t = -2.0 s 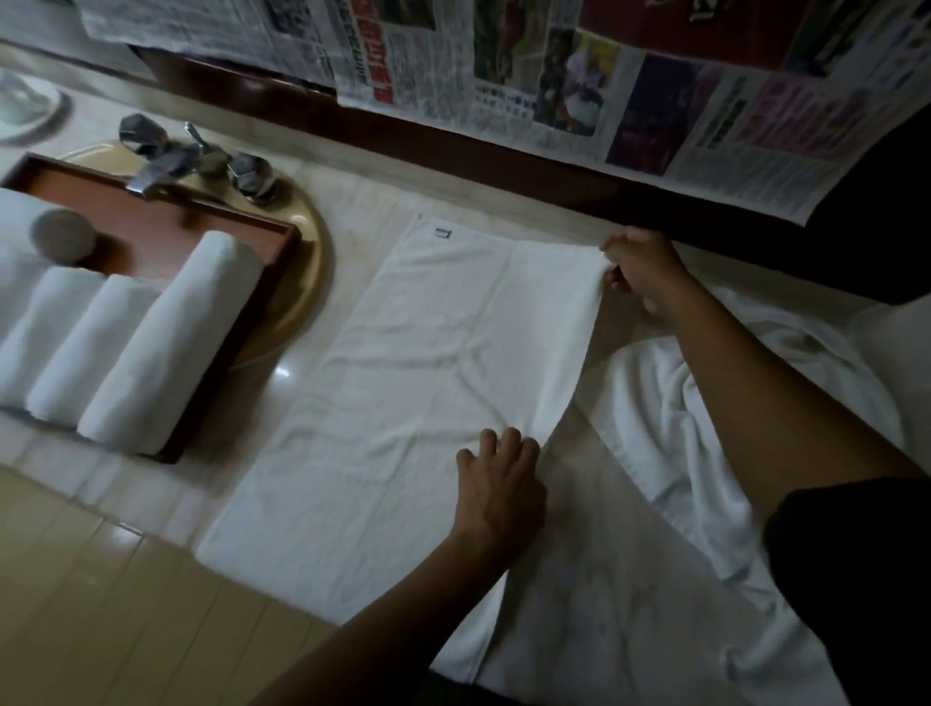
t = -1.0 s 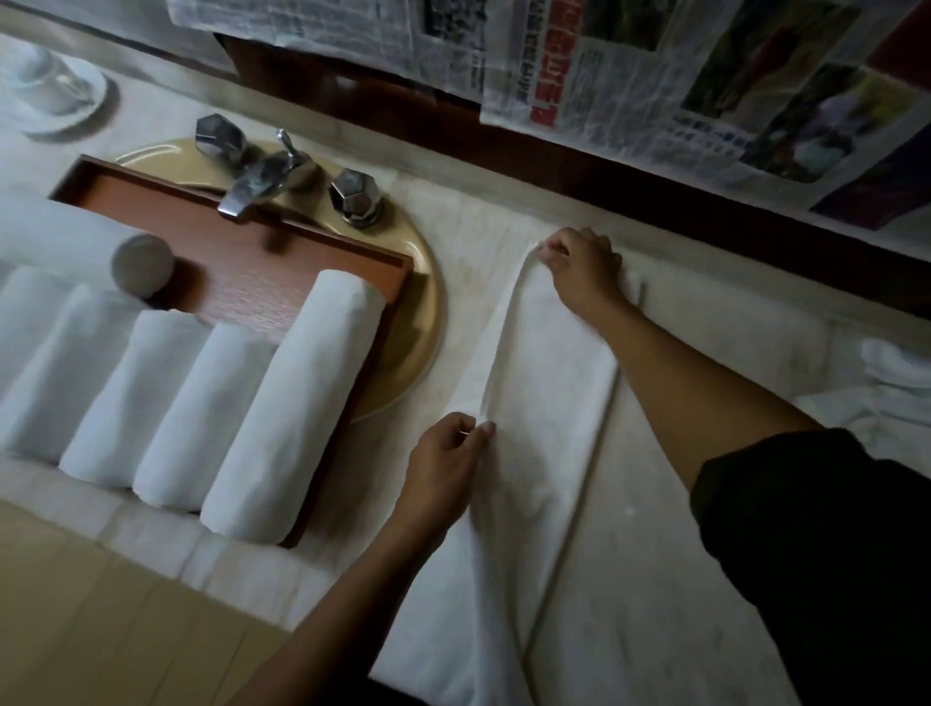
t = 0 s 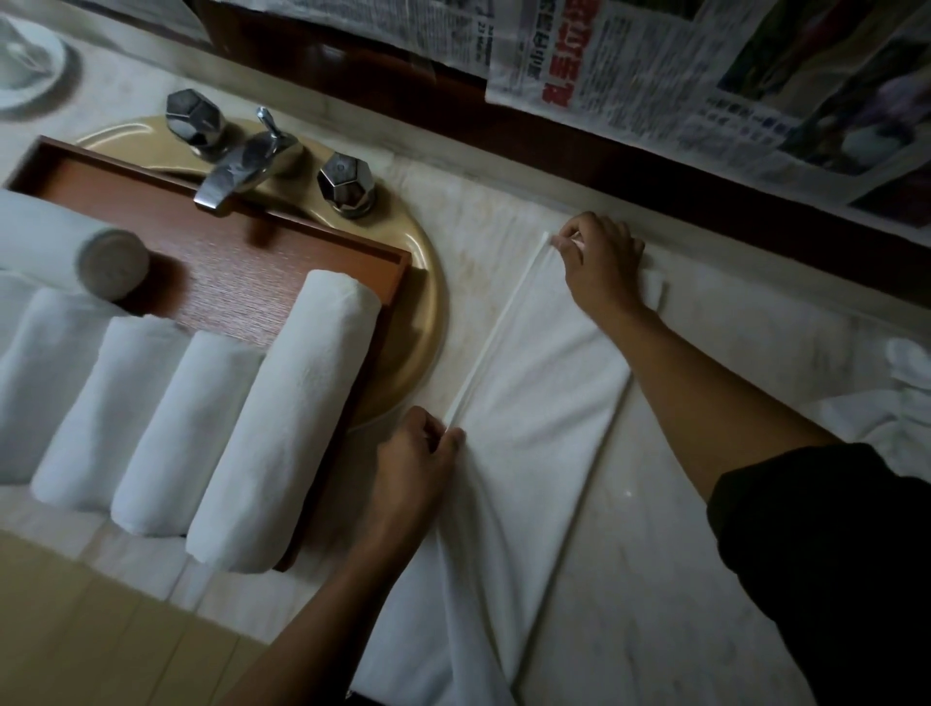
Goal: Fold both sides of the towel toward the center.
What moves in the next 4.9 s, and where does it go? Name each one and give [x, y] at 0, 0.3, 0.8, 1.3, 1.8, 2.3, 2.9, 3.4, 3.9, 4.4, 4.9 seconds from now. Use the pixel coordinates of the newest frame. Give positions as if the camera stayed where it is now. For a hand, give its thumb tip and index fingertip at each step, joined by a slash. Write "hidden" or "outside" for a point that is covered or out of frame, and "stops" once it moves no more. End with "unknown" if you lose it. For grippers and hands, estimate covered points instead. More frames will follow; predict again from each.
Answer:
white hand towel: [506, 463] [506, 467] [494, 495] [491, 504] [474, 537] [460, 565] [467, 535] [476, 542] [479, 571] [494, 552] [505, 536]
left hand: [456, 425]/[443, 439] [456, 425]/[443, 440] [424, 510]/[422, 524] [411, 500]/[398, 519] [361, 657]/[346, 673] outside outside [359, 620]/[342, 608] [383, 658]/[358, 638] [378, 652]/[364, 631] [408, 671]/[431, 613]
right hand: [561, 242]/[569, 245] [523, 334]/[523, 311] [523, 366]/[516, 326] [507, 390]/[501, 346] [462, 473]/[457, 416] [462, 474]/[456, 418] [474, 506]/[477, 455] [492, 613]/[519, 630] [518, 639]/[555, 617] [528, 654]/[566, 634] [484, 615]/[490, 558]

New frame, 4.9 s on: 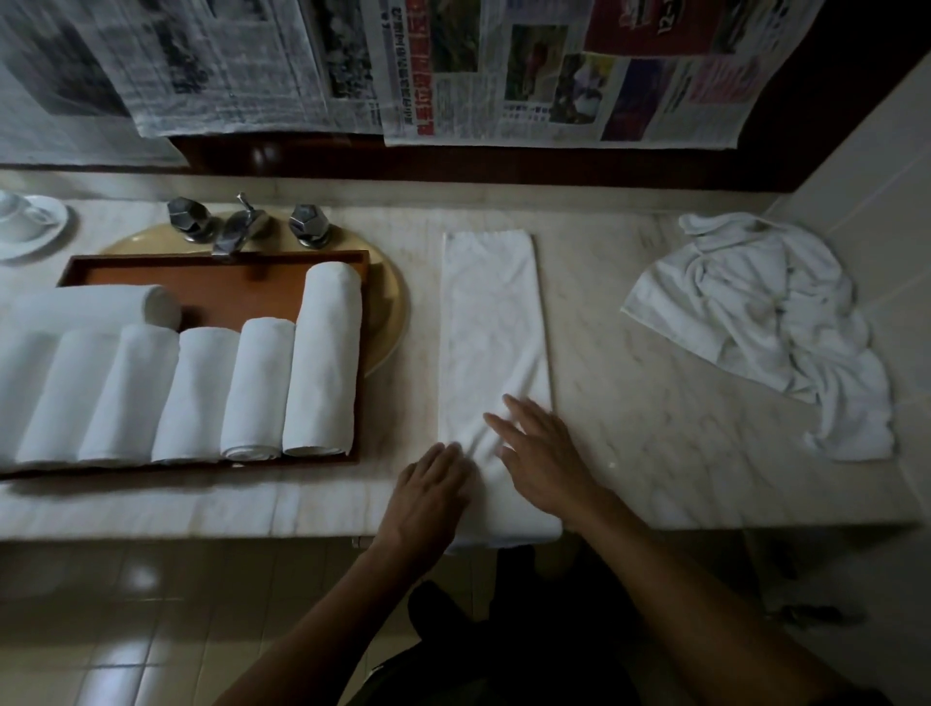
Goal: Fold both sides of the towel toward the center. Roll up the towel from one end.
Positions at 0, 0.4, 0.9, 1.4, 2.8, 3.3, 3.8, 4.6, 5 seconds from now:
white hand towel: [495, 386] [499, 382] [498, 365] [499, 351] [491, 345] [496, 340] [493, 347] [501, 361] [504, 363]
left hand: [466, 499]/[467, 461] [498, 428]/[494, 392] [517, 415]/[504, 372] [535, 419]/[526, 378] [530, 428]/[523, 387] [530, 423]/[525, 382] [448, 464]/[431, 457] [461, 491]/[449, 485] [464, 491]/[453, 472]
right hand: [502, 446]/[493, 411] [476, 349]/[464, 320] [453, 261]/[453, 239] [469, 266]/[460, 246] [479, 350]/[454, 333] [478, 277]/[473, 252] [550, 491]/[558, 462] [562, 493]/[557, 484] [578, 518]/[577, 521]

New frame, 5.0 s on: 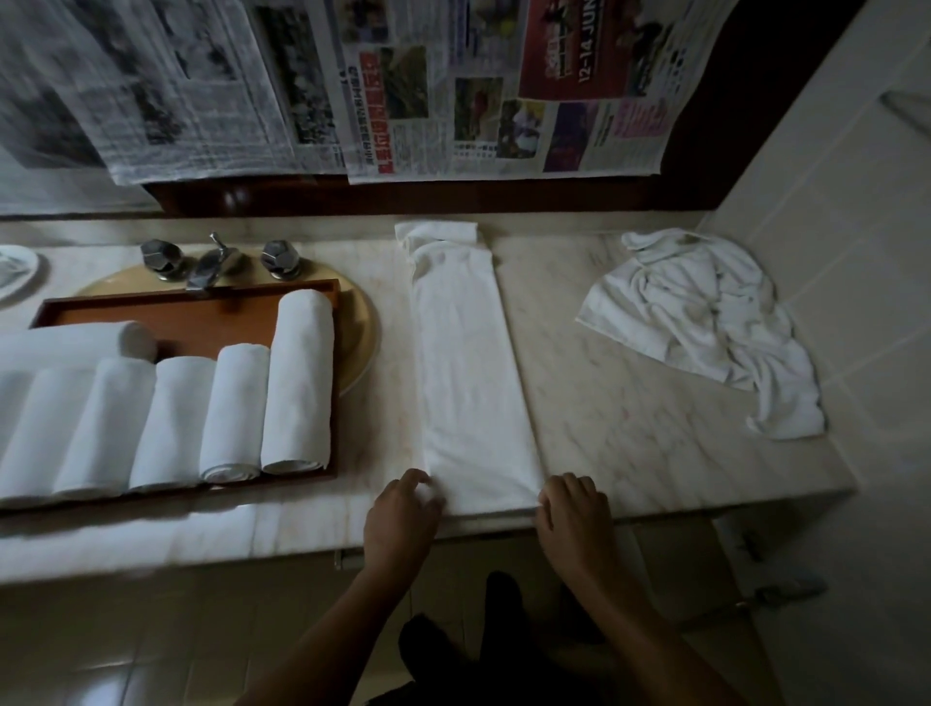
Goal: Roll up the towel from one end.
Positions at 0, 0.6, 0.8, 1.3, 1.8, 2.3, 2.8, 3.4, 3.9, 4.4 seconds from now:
left hand: [440, 495]/[429, 479] [441, 535]/[443, 490] [459, 524]/[456, 481] [463, 547]/[454, 499] [458, 541]/[459, 491] [436, 549]/[453, 524] [442, 522]/[444, 515] [433, 530]/[453, 521] [429, 557]/[454, 528] [440, 513]/[445, 498]
right hand: [548, 510]/[548, 513] [503, 488]/[519, 455] [472, 468]/[469, 425] [446, 387]/[446, 352] [464, 417]/[467, 380] [507, 548]/[499, 506] [540, 514]/[532, 514] [533, 506]/[519, 506] [547, 526]/[516, 507] [545, 500]/[523, 487]

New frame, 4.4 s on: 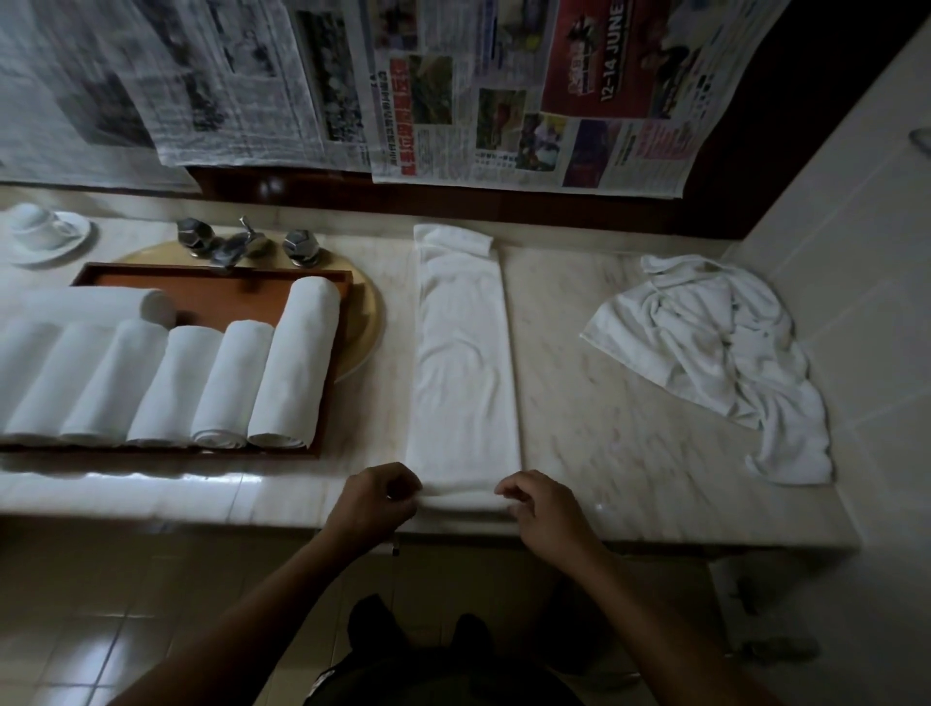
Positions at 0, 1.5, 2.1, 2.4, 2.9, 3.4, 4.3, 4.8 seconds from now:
white hand towel: [464, 371] [467, 373] [465, 365] [464, 379] [465, 382] [466, 378] [462, 402] [463, 392]
left hand: [411, 506]/[418, 492] [425, 486]/[425, 483] [428, 518]/[448, 468] [432, 514]/[436, 482] [431, 487]/[428, 486] [444, 530]/[447, 473] [423, 485]/[427, 488] [452, 524]/[450, 465]
right hand: [519, 509]/[497, 493] [513, 495]/[500, 481] [490, 512]/[472, 479] [502, 515]/[478, 490] [499, 507]/[488, 483] [495, 515]/[476, 474] [491, 501]/[484, 486] [494, 438]/[484, 429]

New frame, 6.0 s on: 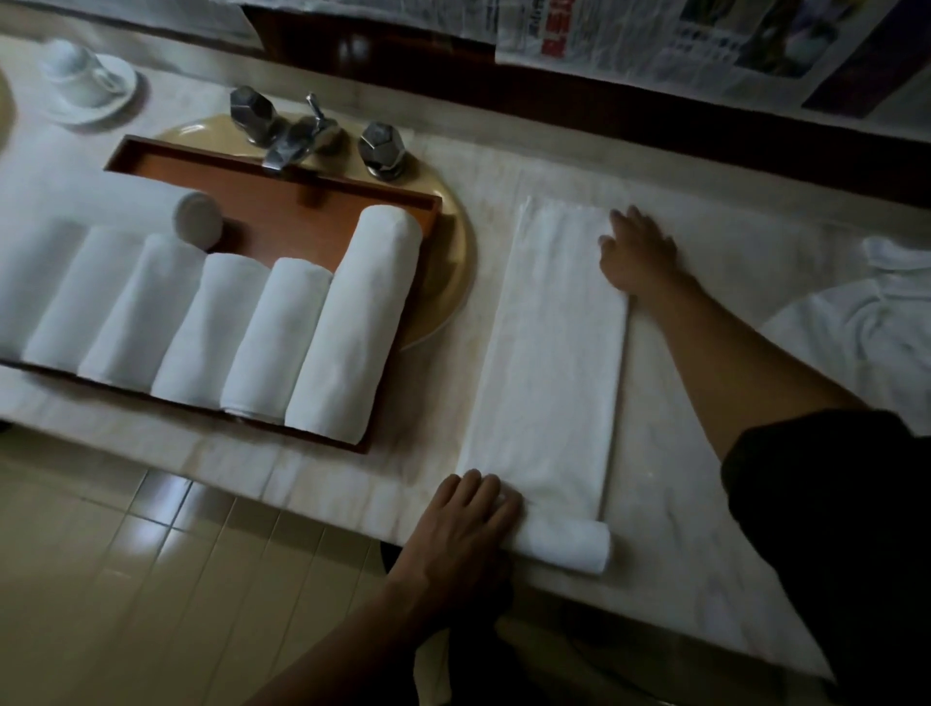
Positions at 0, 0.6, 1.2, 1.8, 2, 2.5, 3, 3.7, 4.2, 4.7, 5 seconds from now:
white hand towel: [545, 408] [551, 407] [549, 432] [549, 417] [550, 417] [548, 422] [551, 414] [546, 453] [549, 456] [554, 422] [551, 423]
left hand: [508, 562]/[513, 506] [510, 566]/[512, 508] [483, 552]/[477, 500] [483, 477]/[467, 472] [480, 474]/[466, 466] [482, 487]/[468, 472] [504, 506]/[489, 446] [483, 556]/[492, 498] [489, 506]/[486, 485] [497, 561]/[525, 479] [505, 504]/[525, 432]
right hand: [607, 237]/[620, 213] [547, 576]/[545, 518] [570, 572]/[581, 516] [601, 519]/[607, 498] [583, 517]/[621, 514] [589, 517]/[606, 533] [549, 543]/[566, 484] [566, 581]/[577, 530] [587, 535]/[595, 496] [569, 562]/[553, 495] [568, 541]/[554, 462]

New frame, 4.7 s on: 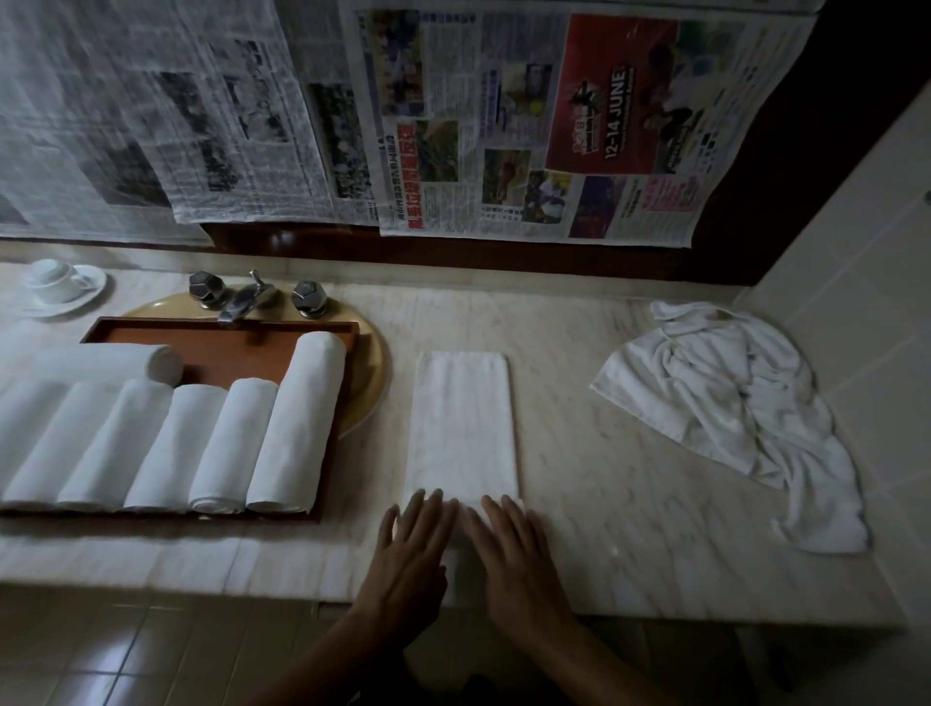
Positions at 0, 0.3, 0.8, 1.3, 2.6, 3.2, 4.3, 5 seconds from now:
white hand towel: [463, 459] [462, 461] [463, 503] [463, 483] [462, 529] [463, 511] [457, 557] [437, 530]
left hand: [442, 592]/[451, 511] [439, 536]/[444, 472] [430, 577]/[429, 535] [426, 522]/[417, 503] [435, 577]/[428, 533] [436, 527]/[420, 518] [439, 589]/[426, 544] [422, 524]/[397, 517]
right hand: [494, 565]/[472, 515] [496, 557]/[470, 491] [488, 577]/[491, 535] [496, 563]/[473, 533] [483, 579]/[483, 538] [485, 566]/[465, 536] [477, 590]/[477, 537] [484, 563]/[450, 490]

